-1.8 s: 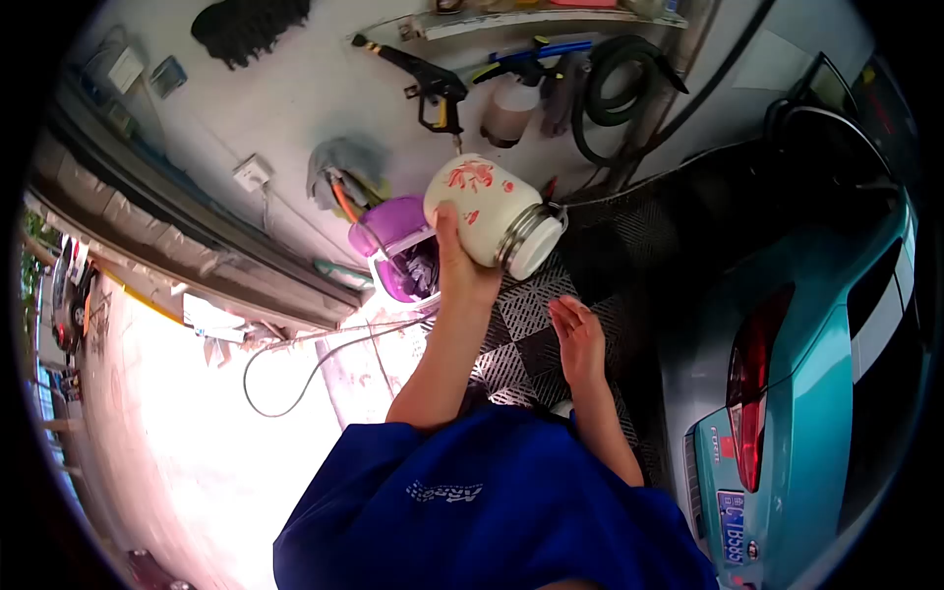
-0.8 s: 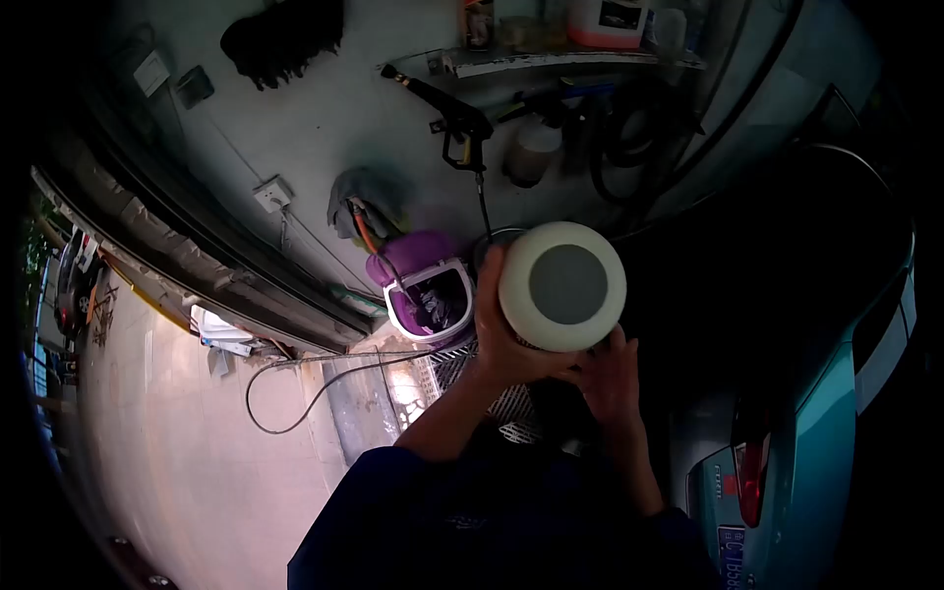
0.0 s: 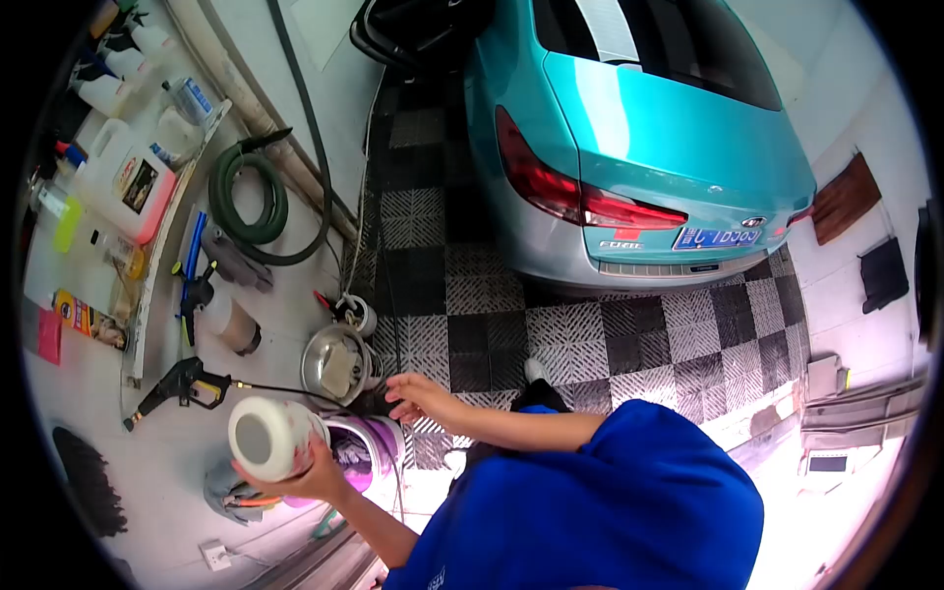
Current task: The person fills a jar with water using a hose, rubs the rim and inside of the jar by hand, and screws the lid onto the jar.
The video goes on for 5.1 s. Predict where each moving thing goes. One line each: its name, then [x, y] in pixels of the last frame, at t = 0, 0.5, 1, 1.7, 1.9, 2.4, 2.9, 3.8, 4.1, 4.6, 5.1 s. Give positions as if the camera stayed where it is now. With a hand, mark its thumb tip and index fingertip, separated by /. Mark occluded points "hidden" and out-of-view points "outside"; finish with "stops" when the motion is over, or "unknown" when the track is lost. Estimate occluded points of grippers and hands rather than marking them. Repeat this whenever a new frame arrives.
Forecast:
cream jar with red floral pattern: [276, 438] [292, 416] [308, 432] [252, 472] [259, 465] [276, 445] [299, 426] [338, 389] [349, 378] [341, 369] [324, 327]
white round jar lid: hidden [350, 419] hidden hidden hidden hidden [343, 410] [375, 373] hidden hidden hidden
left hand: [291, 440]/[241, 459] [318, 420]/[252, 428] [355, 437]/[285, 456] [280, 455]/[221, 494] [292, 449]/[231, 486] [286, 452]/[249, 451] [281, 445]/[280, 430] [340, 398]/[296, 386] [363, 389]/[300, 374] [351, 377]/[298, 361] [349, 334]/[285, 317]
right hand: [396, 387]/[389, 383] [405, 378]/[396, 377] [370, 398]/[344, 369] [374, 363]/[362, 385] [382, 363]/[370, 384] [383, 367]/[368, 381] [339, 459]/[311, 371] [358, 351]/[350, 380] [374, 341]/[351, 349] [373, 344]/[352, 352] [372, 314]/[341, 323]

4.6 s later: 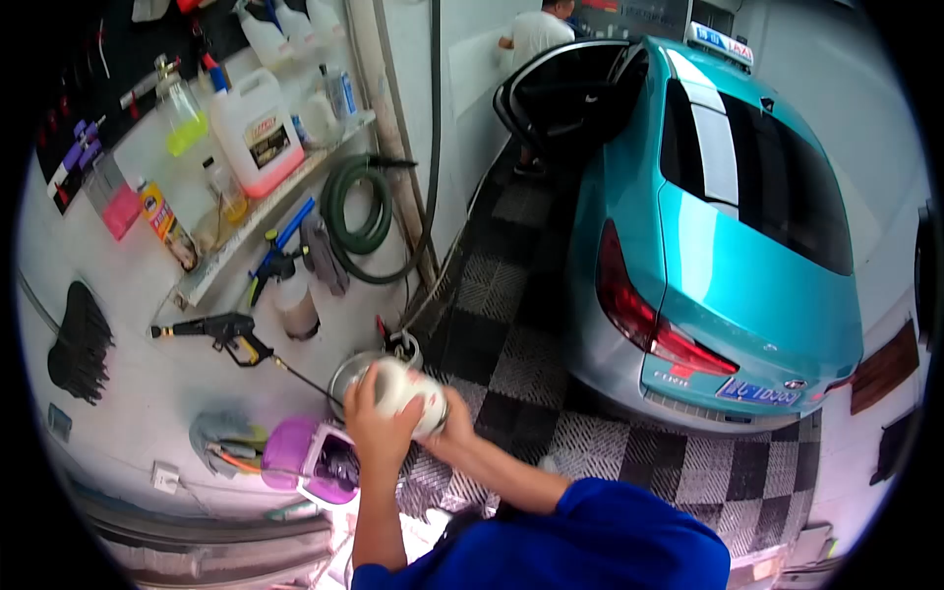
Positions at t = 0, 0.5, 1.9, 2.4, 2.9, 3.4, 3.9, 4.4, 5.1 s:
cream jar with red floral pattern: [406, 397] [415, 358] [436, 411] [433, 422] [408, 412] [378, 447] [409, 411] [309, 470] [414, 424]
white round jar lid: hidden hidden hidden hidden hidden [372, 427] [428, 443] [301, 454] hidden
left hand: [420, 408]/[378, 375] [439, 374]/[392, 337] [454, 430]/[425, 395] [457, 438]/[429, 397] [419, 427]/[363, 396] [335, 445]/[360, 410] [422, 418]/[421, 374] [273, 472]/[287, 435] [447, 473]/[377, 408]
right hand: [438, 388]/[415, 387] [459, 365]/[426, 361] [439, 414]/[411, 416] [429, 410]/[400, 411] [446, 383]/[416, 382] [424, 389]/[406, 379] [459, 394]/[410, 398] [464, 403]/[430, 420] [439, 379]/[423, 372]

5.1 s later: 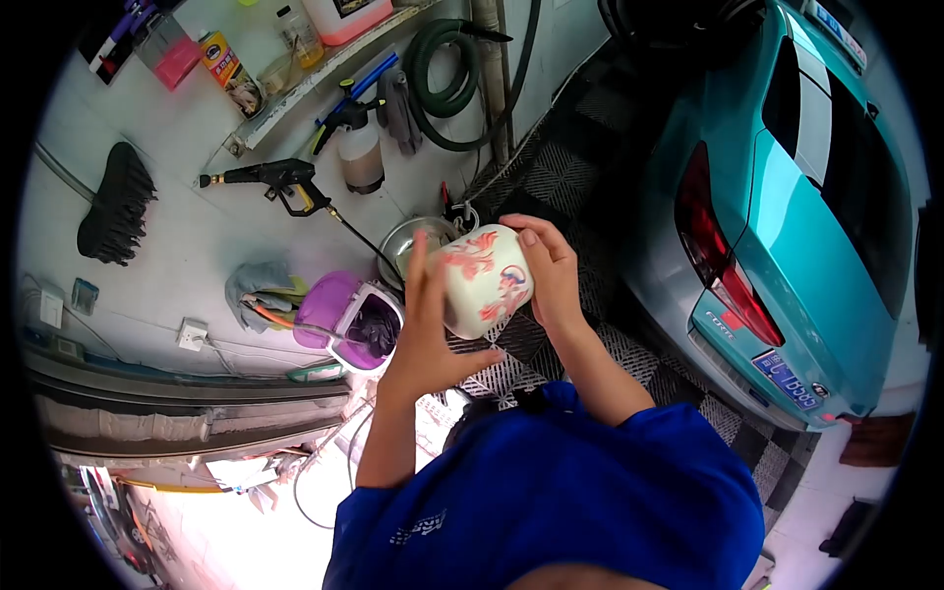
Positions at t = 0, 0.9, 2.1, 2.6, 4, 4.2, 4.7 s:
cream jar with red floral pattern: [482, 279] [470, 300] [484, 308] [413, 332] [467, 322] [472, 321] [458, 353]
white round jar lid: hidden [500, 327] hidden [448, 338] [467, 300] [471, 296] [452, 347]
left hand: [506, 344]/[448, 249] [479, 330]/[476, 268] [481, 368]/[444, 279] [403, 357]/[355, 318] [430, 308]/[470, 296] [437, 304]/[473, 296] [445, 312]/[477, 307]
right hand: [520, 235]/[502, 225] [530, 271]/[477, 276] [513, 269]/[484, 275] [439, 331]/[437, 296] [451, 321]/[469, 267] [455, 318]/[473, 265] [462, 374]/[436, 321]

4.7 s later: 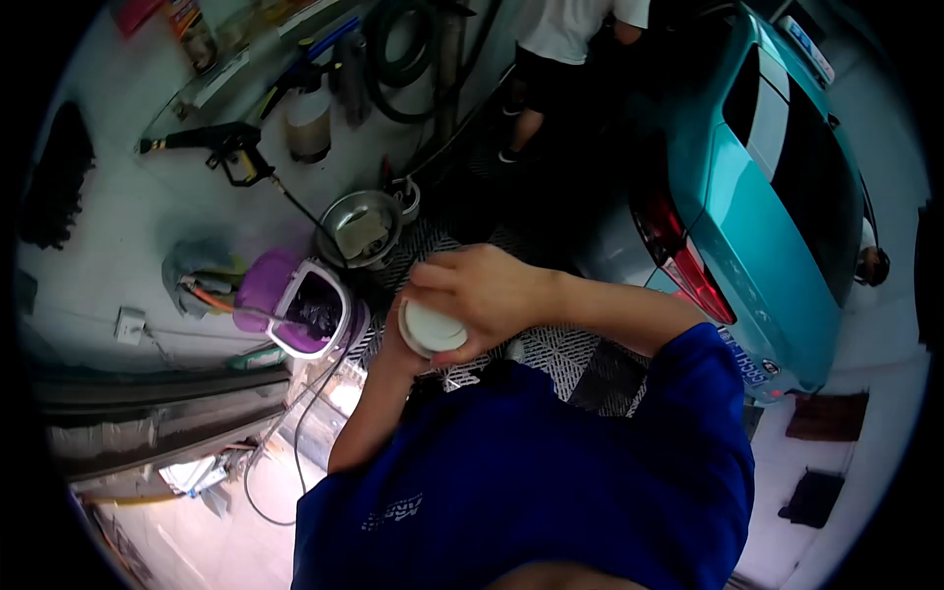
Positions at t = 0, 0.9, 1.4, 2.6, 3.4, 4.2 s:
cream jar with red floral pattern: [425, 330] [413, 301] [412, 296] [418, 298] [430, 270] [412, 264]
white round jar lid: [435, 323] hidden hidden hidden [508, 234] [489, 218]
left hand: [410, 285]/[443, 280] [396, 265]/[442, 273] [398, 258]/[443, 268] [390, 270]/[427, 276] [412, 247]/[455, 256] [374, 247]/[422, 237]
right hand: [446, 352]/[417, 294] [455, 329]/[435, 277] [454, 313]/[417, 299] [467, 309]/[427, 308] [487, 274]/[497, 213] [518, 202]/[489, 189]

